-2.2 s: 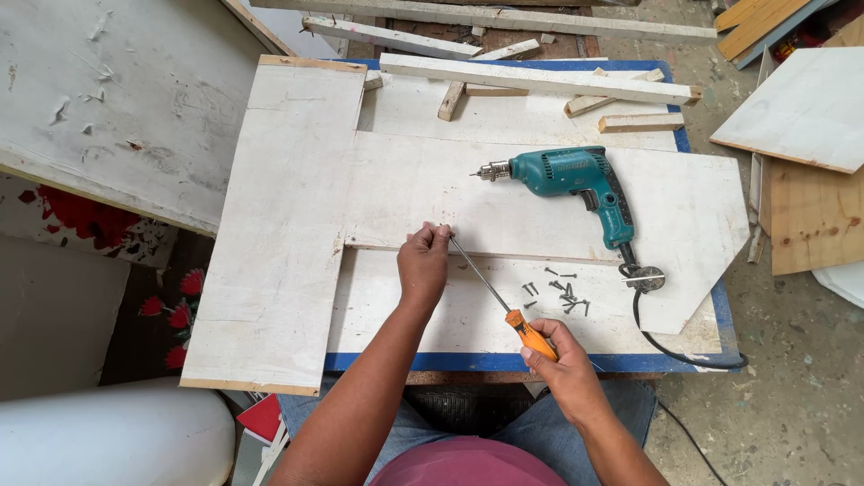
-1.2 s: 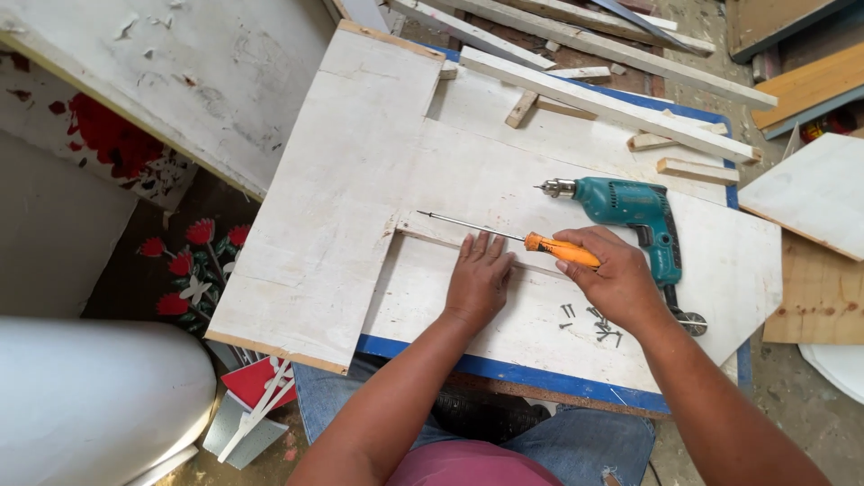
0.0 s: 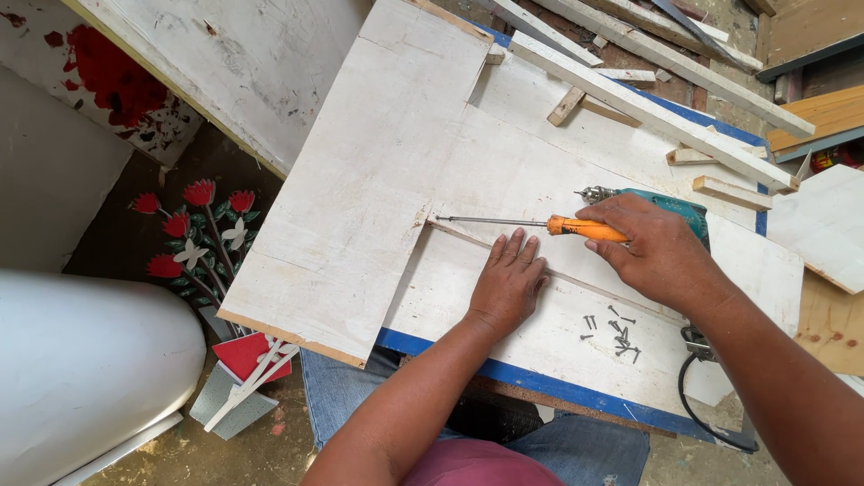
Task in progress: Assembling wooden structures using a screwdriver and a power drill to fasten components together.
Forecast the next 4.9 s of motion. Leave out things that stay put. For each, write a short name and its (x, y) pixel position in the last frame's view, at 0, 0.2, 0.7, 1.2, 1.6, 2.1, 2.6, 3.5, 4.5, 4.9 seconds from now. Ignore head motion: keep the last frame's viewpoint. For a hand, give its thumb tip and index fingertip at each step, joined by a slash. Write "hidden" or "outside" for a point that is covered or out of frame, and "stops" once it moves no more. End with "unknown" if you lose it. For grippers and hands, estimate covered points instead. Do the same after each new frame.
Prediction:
orange-handled screwdriver: (547, 224) (544, 218) (493, 210) (452, 198) (437, 203) (431, 213) (431, 216) (522, 188) (497, 186) (475, 183)
small dark screw: (443, 217) (442, 217) (443, 215) (443, 215) (437, 217) hidden hidden (426, 228) (424, 219) (422, 220)
right hand: (591, 245)/(579, 214) (589, 236)/(578, 204) (487, 244)/(490, 227) (460, 217)/(459, 207) (450, 217)/(443, 208) (452, 222)/(442, 209) (453, 226)/(447, 211) (563, 212)/(567, 174) (525, 190)/(520, 166) (534, 177)/(490, 156)

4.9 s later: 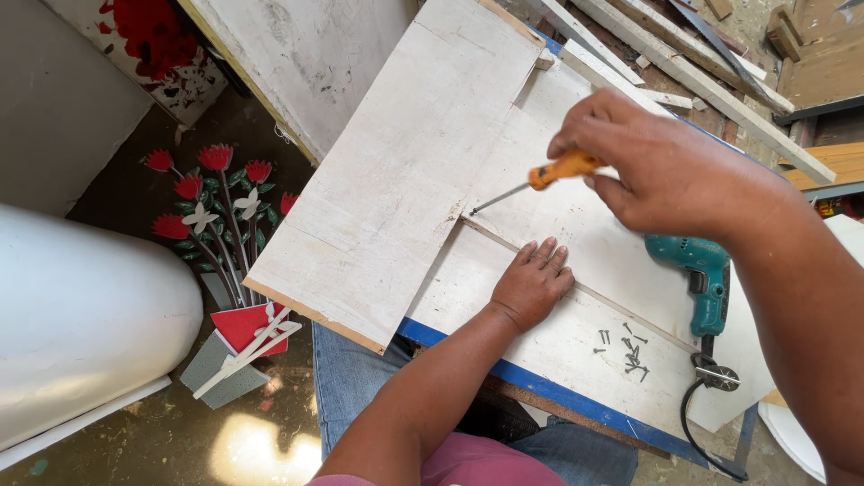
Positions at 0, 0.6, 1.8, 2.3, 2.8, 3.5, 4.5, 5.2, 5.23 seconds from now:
small dark screw: (474, 212) (475, 212) (480, 219) (487, 228) (488, 226) (494, 226) stops
right hand: (596, 184)/(554, 157) (530, 151)/(558, 129) (542, 183)/(543, 138) (558, 180)/(544, 153) (531, 161)/(542, 134) (550, 183)/(537, 153) (553, 168)/(540, 123) (533, 162)/(549, 118) (542, 168)/(542, 125)

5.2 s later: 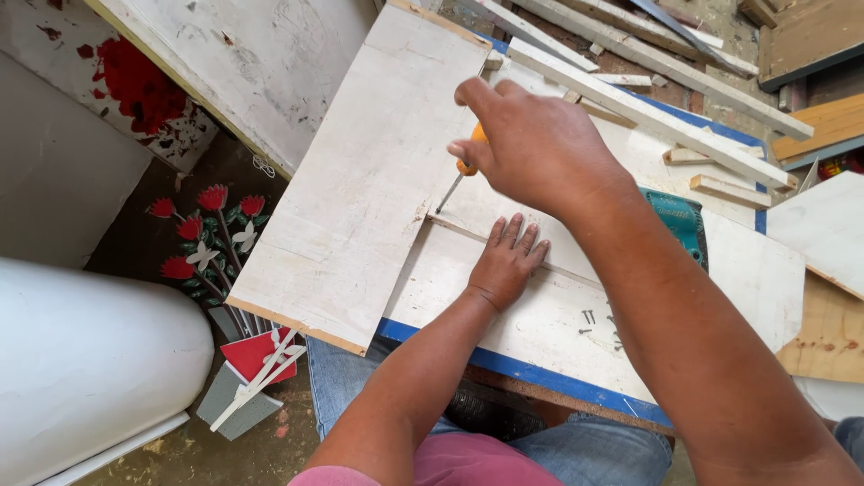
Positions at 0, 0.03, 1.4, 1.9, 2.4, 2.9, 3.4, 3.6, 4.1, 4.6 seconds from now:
right hand: (454, 145)/(465, 104) (463, 149)/(459, 111) (454, 144)/(489, 116) (474, 155)/(466, 113) (473, 149)/(454, 131) (457, 138)/(477, 113) (460, 141)/(490, 118) (480, 155)/(465, 132) (465, 141)/(489, 116) (463, 167)/(492, 152)

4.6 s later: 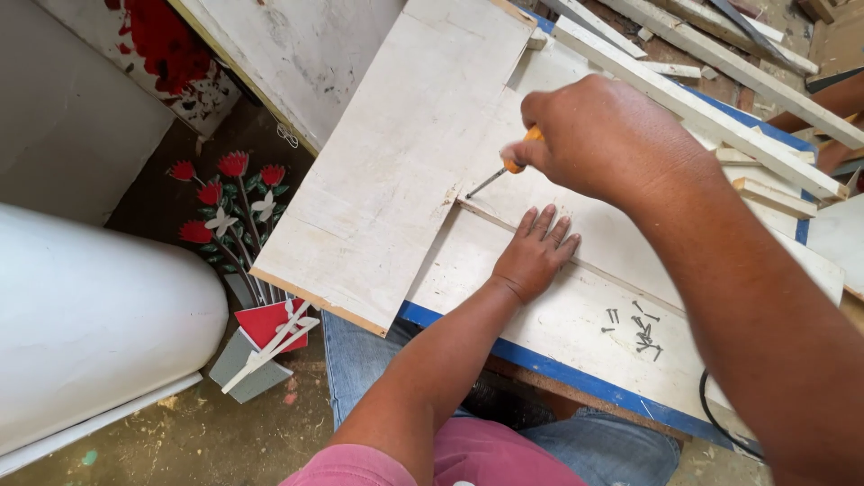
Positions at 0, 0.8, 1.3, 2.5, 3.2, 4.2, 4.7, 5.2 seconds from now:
orange-handled screwdriver: (510, 165) (499, 166) (492, 160) (505, 161) (508, 170) (496, 164) (514, 161) (498, 172)
small dark screw: (468, 197) (455, 184) stops
right hand: (508, 153)/(538, 139) (544, 150)/(540, 153) (562, 153)/(501, 144) (559, 171)/(516, 151) (593, 173)/(522, 158) (511, 156)/(554, 163) (519, 130)/(569, 150) (565, 182)/(508, 164)

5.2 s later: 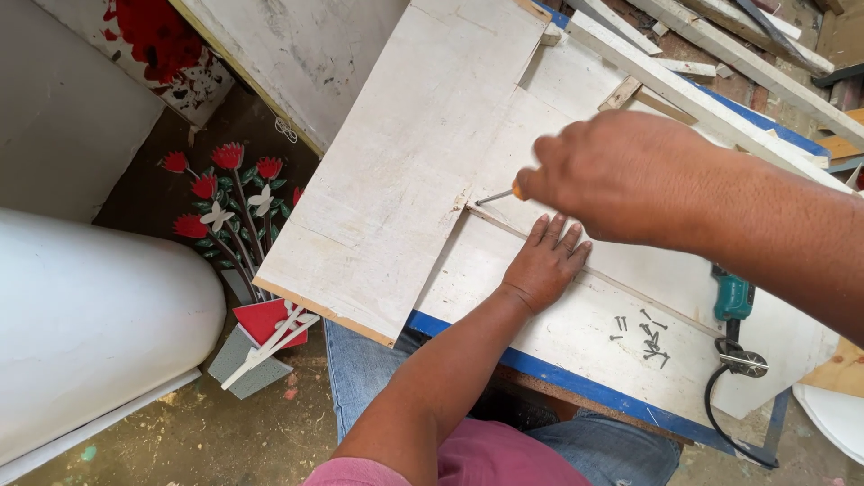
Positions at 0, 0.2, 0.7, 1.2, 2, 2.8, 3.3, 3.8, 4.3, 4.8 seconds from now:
orange-handled screwdriver: (517, 190) (533, 189) (531, 185) (513, 197) (516, 183) (507, 186) (507, 190) (514, 183) (531, 179) (520, 186)
right hand: (588, 204)/(528, 182) (546, 179)/(588, 197) (557, 192)/(579, 180) (571, 202)/(557, 199) (605, 199)/(531, 161) (510, 171)/(557, 161) (581, 194)/(508, 176) (583, 198)/(523, 160) (543, 157)/(581, 134) (597, 205)/(554, 177)

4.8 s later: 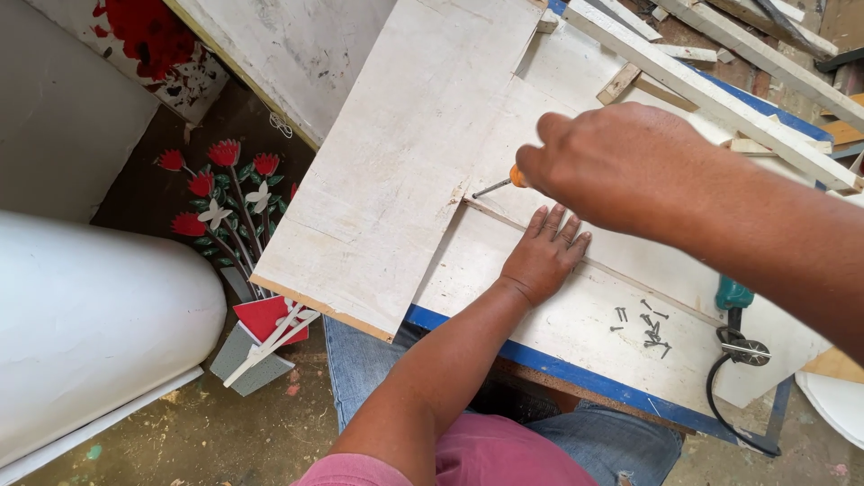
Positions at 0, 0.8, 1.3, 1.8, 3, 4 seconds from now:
right hand: (595, 195)/(551, 167) (584, 186)/(555, 157) (584, 192)/(531, 187) (555, 211)/(553, 157) (576, 194)/(531, 191) (482, 188)/(508, 192)

